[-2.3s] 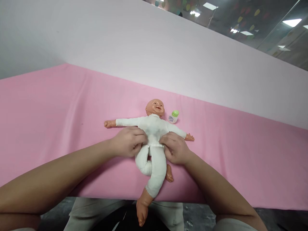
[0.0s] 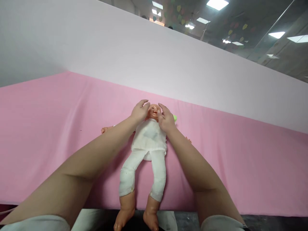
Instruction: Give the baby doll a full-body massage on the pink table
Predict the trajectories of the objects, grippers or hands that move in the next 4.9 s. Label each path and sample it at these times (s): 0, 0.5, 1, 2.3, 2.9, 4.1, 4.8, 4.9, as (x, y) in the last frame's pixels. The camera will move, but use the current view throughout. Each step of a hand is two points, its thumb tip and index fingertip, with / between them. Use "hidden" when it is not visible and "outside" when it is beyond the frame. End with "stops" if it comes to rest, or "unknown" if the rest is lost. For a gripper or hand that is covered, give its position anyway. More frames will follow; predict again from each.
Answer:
left hand: (149, 103)/(149, 101) (154, 109)/(151, 104) (152, 108)/(152, 104) (151, 109)/(151, 105) (154, 111)/(152, 106) stops

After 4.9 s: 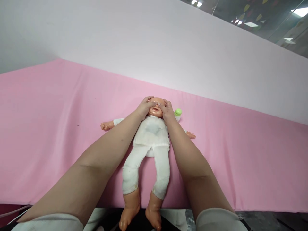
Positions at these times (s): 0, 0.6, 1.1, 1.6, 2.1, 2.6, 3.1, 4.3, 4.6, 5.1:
left hand: (157, 103)/(154, 98) (152, 103)/(153, 97) (157, 104)/(153, 98) (152, 103)/(153, 98) (157, 104)/(154, 99) (150, 100)/(153, 99) (149, 108)/(150, 105) (151, 106)/(150, 102) (155, 110)/(151, 103) (151, 106)/(149, 100)
right hand: (159, 103)/(163, 99) (162, 105)/(163, 99) (158, 104)/(163, 100) (162, 104)/(163, 100) (158, 103)/(162, 100) (165, 105)/(164, 101) (159, 109)/(162, 104) (162, 107)/(163, 103) (154, 111)/(163, 103) (160, 108)/(164, 103)

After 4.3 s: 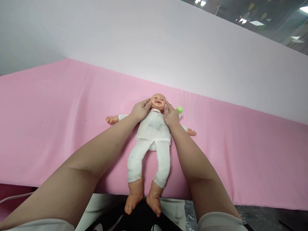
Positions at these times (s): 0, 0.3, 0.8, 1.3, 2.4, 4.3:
right hand: (164, 105)/(165, 101) (156, 108)/(164, 101) (162, 105)/(166, 101) (158, 107)/(166, 101) (156, 109)/(163, 104) (165, 105)/(162, 107)

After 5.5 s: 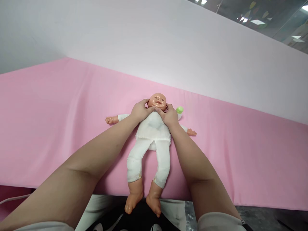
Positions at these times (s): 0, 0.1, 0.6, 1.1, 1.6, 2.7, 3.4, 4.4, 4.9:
left hand: (156, 107)/(151, 100) (156, 107)/(152, 100) (149, 100)/(151, 105) (158, 103)/(159, 101) (177, 105)/(177, 108) (152, 87)/(165, 98) (152, 88)/(168, 99) (150, 89)/(163, 97) (149, 89)/(162, 95)
right hand: (156, 108)/(163, 106) (156, 108)/(164, 106) (164, 106)/(164, 104) (174, 116)/(178, 105) (173, 115)/(175, 105) (147, 121)/(153, 103) (145, 124)/(153, 102) (144, 124)/(152, 105) (134, 135)/(145, 107)

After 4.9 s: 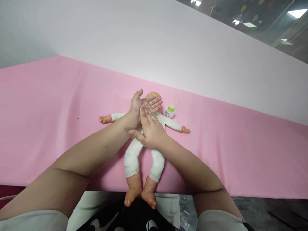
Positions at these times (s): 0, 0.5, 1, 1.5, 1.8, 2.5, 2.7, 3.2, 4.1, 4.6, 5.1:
left hand: (142, 88)/(156, 94) (143, 88)/(153, 94) (151, 109)/(148, 113) (142, 112)/(145, 112) (143, 113)/(146, 113) (156, 147)/(162, 148) (159, 159)/(169, 151) (145, 115)/(149, 112) (143, 112)/(144, 116) (156, 156)/(162, 155) (151, 126)/(157, 119)
right hand: (127, 131)/(138, 104) (134, 126)/(139, 108) (148, 134)/(145, 126) (135, 162)/(130, 145) (136, 161)/(130, 140) (166, 124)/(160, 116) (165, 123)/(160, 117) (164, 125)/(159, 119) (148, 133)/(147, 120) (164, 122)/(158, 116) (162, 119)/(158, 116)

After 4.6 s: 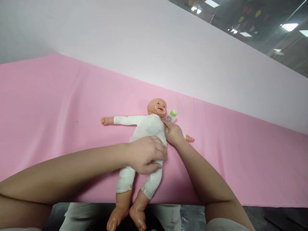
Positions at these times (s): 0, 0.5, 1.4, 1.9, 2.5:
left hand: (161, 167)/(166, 165) (155, 132)/(160, 124) (143, 121)/(145, 121) (159, 145)/(162, 145) (156, 139)/(163, 127)
right hand: (167, 128)/(160, 121) (166, 125)/(161, 121) (145, 149)/(144, 130) (164, 126)/(161, 120) (166, 125)/(162, 120)

